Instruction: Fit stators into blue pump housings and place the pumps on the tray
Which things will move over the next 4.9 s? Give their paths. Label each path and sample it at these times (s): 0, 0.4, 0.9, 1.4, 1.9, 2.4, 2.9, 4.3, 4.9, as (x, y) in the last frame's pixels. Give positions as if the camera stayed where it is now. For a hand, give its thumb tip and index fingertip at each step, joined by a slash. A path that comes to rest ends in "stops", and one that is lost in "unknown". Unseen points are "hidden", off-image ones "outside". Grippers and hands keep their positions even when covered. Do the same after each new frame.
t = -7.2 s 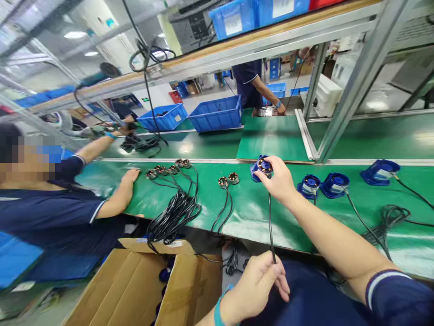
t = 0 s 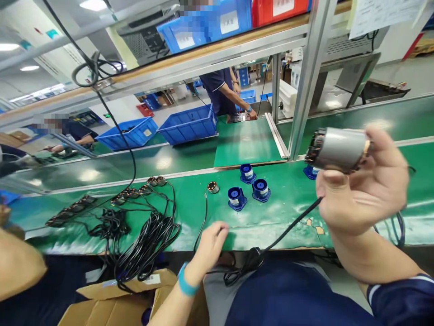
blue pump housing: (261, 189) (261, 189) (259, 191) (258, 194) (257, 192) (282, 174) (289, 176) stops
blue pump housing: (236, 198) (236, 198) (236, 198) (236, 198) (236, 198) (236, 198) (236, 198) (240, 198) (246, 207)
metal stator with black cord: (339, 150) (261, 178) (262, 187) (262, 188) (261, 185) (287, 169) hidden hidden hidden
metal stator with black cord: (213, 187) (213, 187) (213, 187) (213, 187) (213, 187) (213, 187) (213, 187) (244, 183) (244, 202)
left hand: (228, 231)/(232, 231) (237, 280)/(233, 262) (200, 282)/(194, 294) (204, 282)/(209, 279) (196, 297)/(204, 295) (249, 293)/(253, 286) (256, 258)/(259, 239) (250, 198)/(234, 186) (255, 214)/(244, 200)
right hand: (317, 171)/(367, 131) (261, 182)/(254, 171) (269, 183)/(262, 179) (258, 197)/(258, 184) (258, 194)/(261, 182) (276, 184)/(282, 174) (292, 167)/(290, 163) (238, 199)/(242, 192) (248, 209)/(246, 210)

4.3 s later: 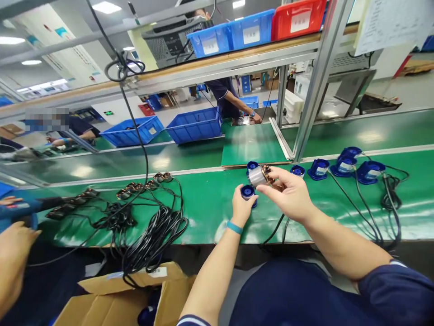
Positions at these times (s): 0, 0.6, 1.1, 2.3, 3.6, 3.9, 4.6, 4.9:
blue pump housing: (248, 194) (254, 203) (253, 208) (265, 194) hidden (310, 175) stops
metal stator with black cord: (260, 176) (252, 198) (254, 204) hidden hidden hidden hidden hidden
metal stator with black cord: hidden hidden hidden hidden hidden hidden (208, 194) (222, 195)
metal stator with black cord: hidden hidden hidden hidden hidden hidden (196, 197) (204, 200)
left hand: (258, 195)/(243, 183) (262, 210)/(252, 197) (253, 224)/(248, 216) (288, 252)/(284, 258) (223, 208)/(216, 199) (187, 208)/(187, 208) (242, 236)/(246, 232) (239, 253)/(241, 255)
right hand: (258, 187)/(260, 182) (257, 204)/(255, 204) (265, 212)/(253, 199) (261, 205)/(266, 191) unknown

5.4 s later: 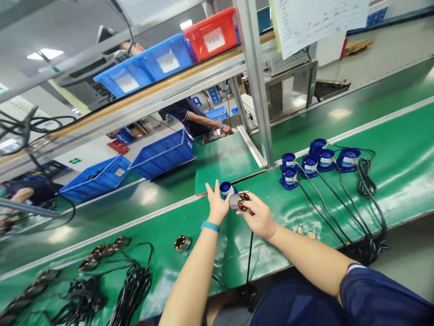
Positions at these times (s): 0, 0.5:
blue pump housing: (227, 190) (235, 214)
left hand: (231, 194)/(220, 181) (244, 215)/(228, 207)

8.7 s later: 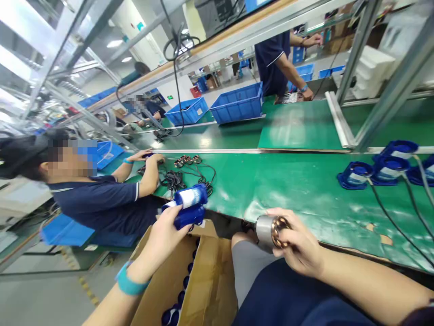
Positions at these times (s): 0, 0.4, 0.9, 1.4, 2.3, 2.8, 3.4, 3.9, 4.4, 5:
metal stator with black cord: (273, 232) (410, 175) (289, 148) (280, 166) hidden hidden hidden hidden hidden hidden
blue pump housing: (192, 197) (275, 171) (278, 168) (279, 174) (288, 176) (305, 180) (340, 180) (352, 175) stops
bunch of blue pump housings: (184, 213) (253, 167) (255, 163) (250, 166) stops
bunch of stators with black cords: (188, 161) (188, 161) (188, 161) (188, 161) (188, 161) (188, 161) (188, 161) (188, 161) (186, 159) (205, 175)
left hand: (187, 222)/(182, 206) (260, 176)/(271, 169) (274, 173)/(274, 160) (280, 184)/(270, 166) (313, 256)/(307, 237) (343, 282)/(326, 251) outside (305, 228)/(304, 225) (214, 194)/(208, 191) (245, 240)/(240, 224)
right hand: (277, 243)/(276, 244) (415, 202)/outside (288, 153)/(289, 152) (281, 172)/(279, 168) (279, 182)/(286, 171) (299, 187)/(304, 178) (334, 184)/(338, 174) (345, 180)/(350, 169) (287, 188)/(288, 179) (212, 187)/(215, 171)

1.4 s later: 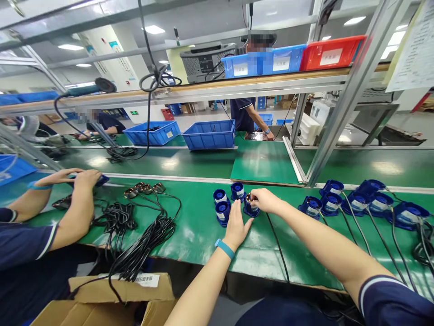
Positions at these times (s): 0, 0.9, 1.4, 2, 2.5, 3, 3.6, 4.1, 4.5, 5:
blue pump housing: (251, 207) (260, 210) (274, 213) (301, 211) (308, 207) stops
bunch of stators with black cords: (144, 189) (144, 189) (144, 189) (144, 189) (144, 189) (143, 190) (167, 211) (181, 220) (178, 227) (189, 238)
left hand: (252, 218)/(242, 200) (288, 302)/(280, 277) outside/(299, 291) outside (279, 270)/(278, 265) (176, 235)/(168, 231) (214, 299)/(208, 277) (205, 296)/(210, 285) (169, 234)/(172, 217) (187, 242)/(187, 228)
right hand: (252, 205)/(251, 201) (252, 216)/(257, 204) (269, 220)/(273, 211) (297, 216)/(299, 206) (304, 212)/(307, 201) (260, 225)/(260, 214) (175, 227)/(181, 205) (177, 238)/(177, 217) (176, 244)/(178, 226) (185, 258)/(193, 239)

